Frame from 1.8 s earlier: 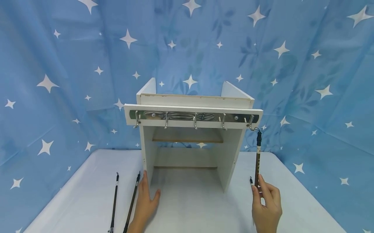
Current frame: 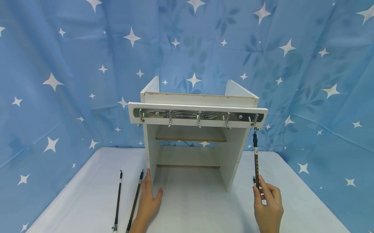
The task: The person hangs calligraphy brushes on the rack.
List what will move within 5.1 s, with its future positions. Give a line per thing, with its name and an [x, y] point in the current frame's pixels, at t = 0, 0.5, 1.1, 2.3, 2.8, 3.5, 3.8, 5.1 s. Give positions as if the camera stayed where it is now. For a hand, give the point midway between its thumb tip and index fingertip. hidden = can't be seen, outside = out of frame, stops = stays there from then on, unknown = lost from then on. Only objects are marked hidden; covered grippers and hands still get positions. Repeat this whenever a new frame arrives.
brown calligraphy brush with gold inscription: [257, 166] [255, 167] [251, 166] [246, 162] stops
reddish-brown calligraphy brush: [254, 181] [254, 181] [254, 181] [260, 199] [260, 201] [255, 191] [256, 182] [264, 165]
right hand: [261, 183] [259, 184] [250, 192] [264, 214] [267, 218] [261, 207] [259, 196] [263, 187]

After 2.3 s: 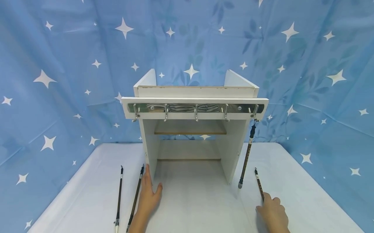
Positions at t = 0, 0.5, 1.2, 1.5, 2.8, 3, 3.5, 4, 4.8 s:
reddish-brown calligraphy brush: [261, 192] [261, 193] [256, 184] [256, 175] [264, 158] [253, 159] [234, 158] stops
right hand: [265, 205] [269, 209] [263, 199] [260, 188] [264, 179] [257, 181] [243, 182] stops

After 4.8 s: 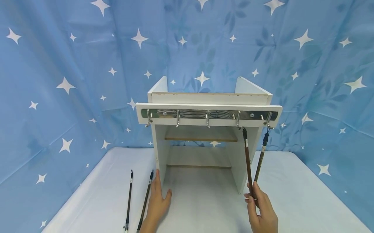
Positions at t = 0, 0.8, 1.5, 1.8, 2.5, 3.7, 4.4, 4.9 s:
reddish-brown calligraphy brush: [248, 164] [243, 165] [239, 167] [237, 168] [232, 162] stops
left hand: [166, 181] [166, 181] [166, 181] [166, 181] [166, 181] [166, 179] [166, 181] [130, 200]
right hand: [255, 191] [252, 190] [241, 194] [240, 195] [242, 194] [254, 178] [243, 177] unknown

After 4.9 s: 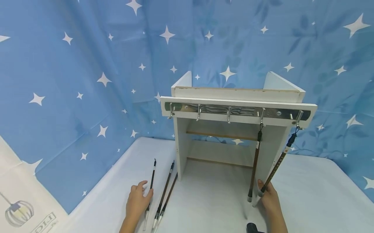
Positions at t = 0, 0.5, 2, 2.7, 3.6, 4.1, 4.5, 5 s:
slim black calligraphy brush: [152, 184] [156, 182] [168, 155] [167, 153] [167, 152] [169, 155] stops
left hand: [152, 185] [154, 200] [168, 182] [168, 181] [168, 180] [171, 181] [172, 182] [174, 185]

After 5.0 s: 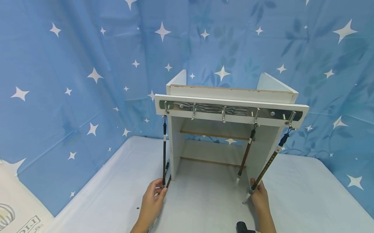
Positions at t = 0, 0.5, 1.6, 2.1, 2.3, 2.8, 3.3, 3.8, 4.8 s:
golden-brown calligraphy brush: [167, 168] [167, 168] [167, 168] [156, 189] [155, 189] [155, 174] [156, 164] [153, 162] [188, 162]
left hand: [168, 185] [167, 188] [160, 192] [159, 200] [159, 201] [159, 188] [160, 181] [161, 184] [191, 186]

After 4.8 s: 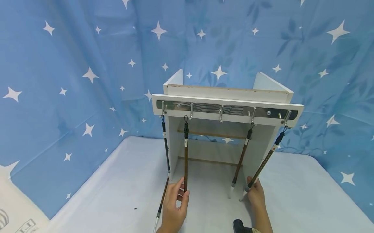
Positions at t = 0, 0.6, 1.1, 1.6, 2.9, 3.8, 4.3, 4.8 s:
golden-brown calligraphy brush: [186, 162] [187, 162] [188, 161] [188, 162] [190, 151] stops
thin brown calligraphy brush: [165, 192] [165, 192] [165, 192] [165, 192] [165, 192] [159, 186] [158, 173] [152, 162]
left hand: [189, 185] [189, 187] [190, 187] [190, 188] [189, 193] [159, 194] [159, 184] [156, 175]

